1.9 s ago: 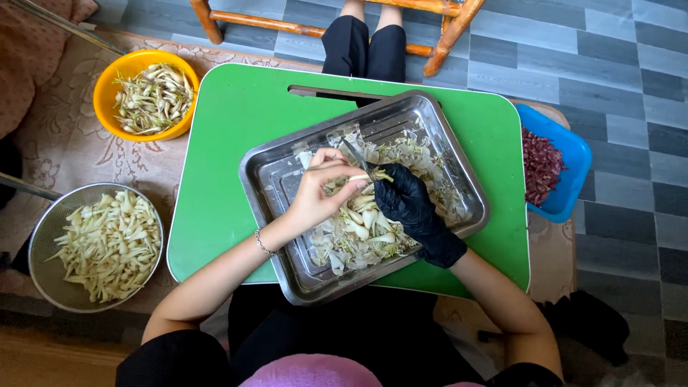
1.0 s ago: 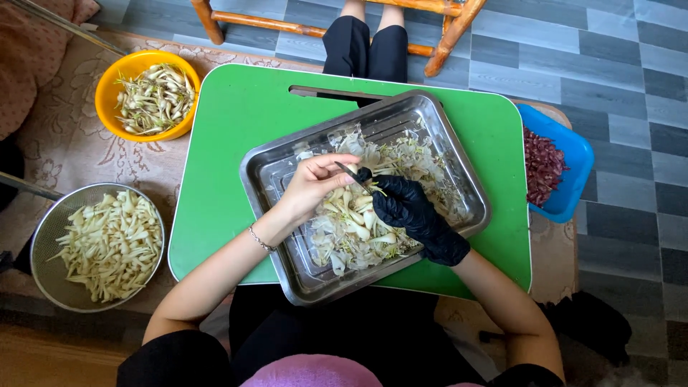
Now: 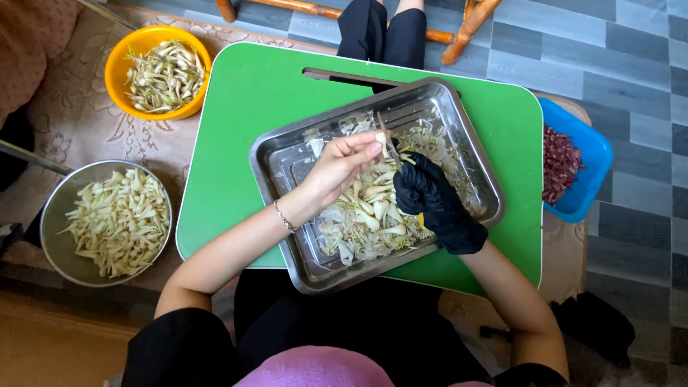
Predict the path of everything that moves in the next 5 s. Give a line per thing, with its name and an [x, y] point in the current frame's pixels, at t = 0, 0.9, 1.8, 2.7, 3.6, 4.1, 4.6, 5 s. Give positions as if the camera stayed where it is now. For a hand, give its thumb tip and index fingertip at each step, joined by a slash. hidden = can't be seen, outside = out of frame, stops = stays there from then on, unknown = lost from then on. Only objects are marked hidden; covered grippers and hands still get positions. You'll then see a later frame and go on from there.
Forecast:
small knife with yellow handle: [398, 163] [408, 162] [425, 163] [407, 168] [395, 182] [398, 174] stops
small white shallot bulb: [382, 141] [385, 150] [381, 144] [368, 136] [371, 141] [380, 155] [380, 159] [382, 164]
left hand: [380, 146]/[385, 134] [384, 156]/[391, 141] [379, 148]/[389, 131] [365, 140]/[371, 129] [371, 143]/[374, 135] [379, 157]/[383, 153] [385, 161]/[387, 156] [388, 166]/[389, 163]
right hand: [403, 170]/[390, 169] [420, 157]/[406, 172] [435, 155]/[422, 178] [410, 178]/[405, 161] [382, 184]/[403, 145] [411, 164]/[395, 138] [398, 179]/[406, 150] [397, 177]/[405, 158]

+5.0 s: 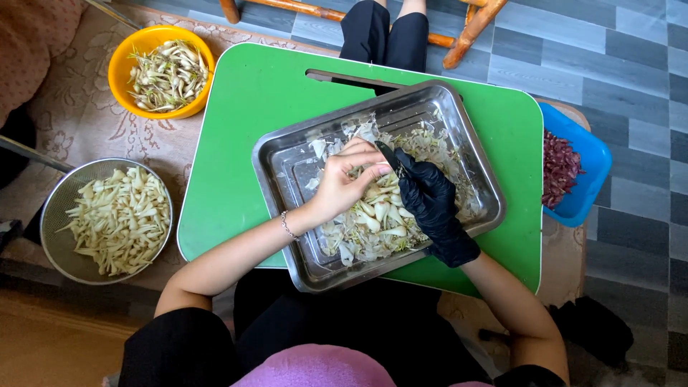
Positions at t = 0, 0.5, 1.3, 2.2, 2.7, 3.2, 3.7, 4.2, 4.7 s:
left hand: [390, 167]/[391, 164] [397, 181]/[393, 159] [388, 169]/[387, 167] [385, 162]/[390, 159] [384, 164]/[390, 162] [386, 163]/[390, 160] [385, 163]/[392, 162] [387, 167]/[393, 168] [388, 174]/[393, 177]

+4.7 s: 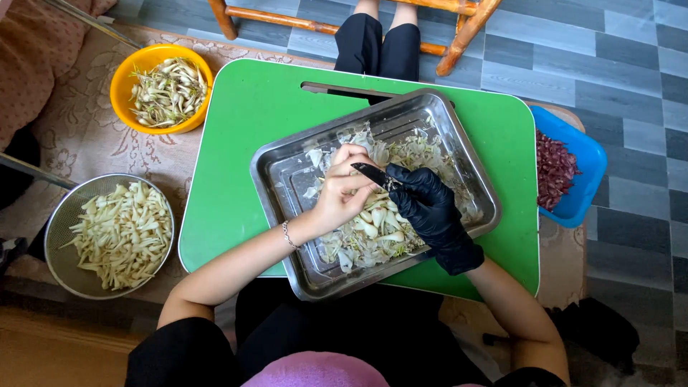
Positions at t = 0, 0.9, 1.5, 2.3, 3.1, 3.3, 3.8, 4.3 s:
right hand: [390, 192]/[398, 172] [397, 192]/[394, 167] [397, 195]/[401, 176] [400, 192]/[392, 158] [393, 195]/[397, 177] stops

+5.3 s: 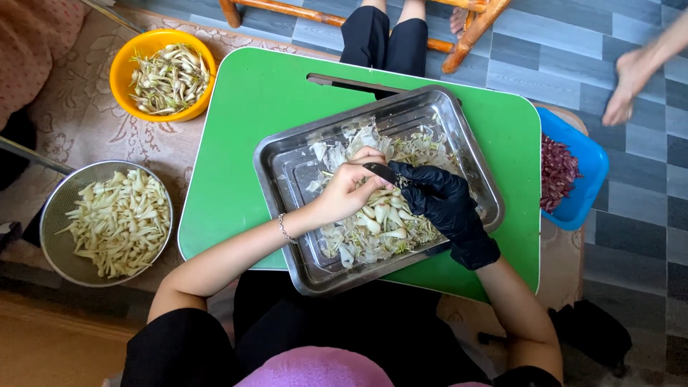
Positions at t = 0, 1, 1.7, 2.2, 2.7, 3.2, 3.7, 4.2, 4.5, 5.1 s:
small white shallot bulb: [388, 184] [386, 186] [389, 183] [383, 175] [383, 178] [380, 180] [383, 174] [385, 167] [382, 173] [380, 167]
left hand: [389, 176]/[391, 188] [389, 178]/[389, 190] [388, 176]/[388, 189] [384, 165]/[395, 176] [387, 172]/[383, 188] [385, 173]/[378, 190] [384, 170]/[383, 185] [384, 175]/[385, 178] [381, 174]/[381, 183] [379, 170]/[389, 162]
right hand: [397, 191]/[400, 170] [395, 191]/[397, 170] [409, 187]/[407, 164] [414, 184]/[403, 161] [402, 192]/[401, 168] [398, 189]/[399, 168] [408, 187]/[409, 167] [395, 184]/[396, 149] [395, 188]/[393, 162] [396, 190]/[397, 150]

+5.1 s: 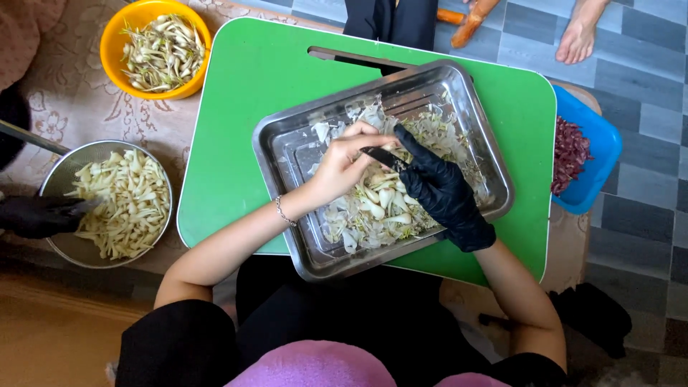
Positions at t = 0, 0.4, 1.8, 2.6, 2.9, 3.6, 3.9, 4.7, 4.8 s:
left hand: [383, 153]/[395, 144] [383, 154]/[390, 156] [391, 158]/[392, 141] [392, 159]/[389, 154] [394, 163]/[389, 162] [389, 155]/[390, 147] [390, 158]/[390, 154] [384, 155]/[389, 153] [383, 155]/[387, 155]
right hand: [402, 175]/[403, 132] [399, 173]/[395, 142] [401, 173]/[402, 137] [395, 175]/[399, 150] [395, 175]/[400, 156] [399, 174]/[401, 149] [396, 173]/[397, 144] [406, 178]/[399, 140] [402, 174]/[393, 142]

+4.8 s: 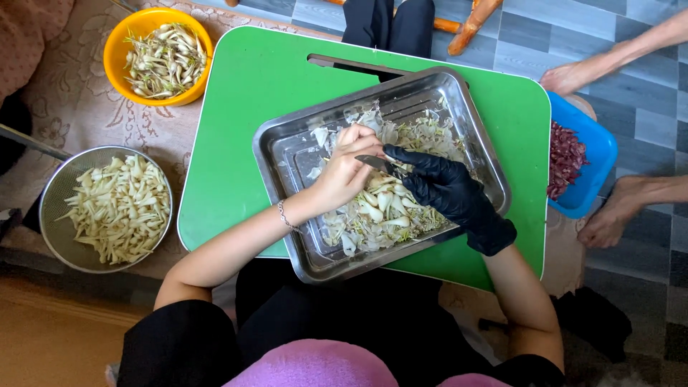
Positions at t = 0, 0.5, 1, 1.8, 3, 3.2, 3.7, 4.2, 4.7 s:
small knife with yellow handle: [398, 171] [396, 173] [393, 173] [404, 176] [461, 135] [484, 134] [482, 144] [452, 152] [428, 147]
left hand: [380, 159]/[385, 159] [383, 165]/[385, 165] [386, 167]/[385, 164] [388, 168]/[385, 174] [254, 80]/[253, 86] [115, 145]/[100, 146] [101, 164]/[64, 189] [360, 182]/[364, 177] [360, 186]/[363, 184]
right hand: [399, 177]/[390, 146] [405, 181]/[399, 156] [398, 188]/[400, 171] [408, 183]/[399, 157] [474, 121]/[459, 122] [509, 106]/[451, 100] [485, 126]/[446, 116] [454, 138]/[424, 140] [428, 141]/[403, 155]

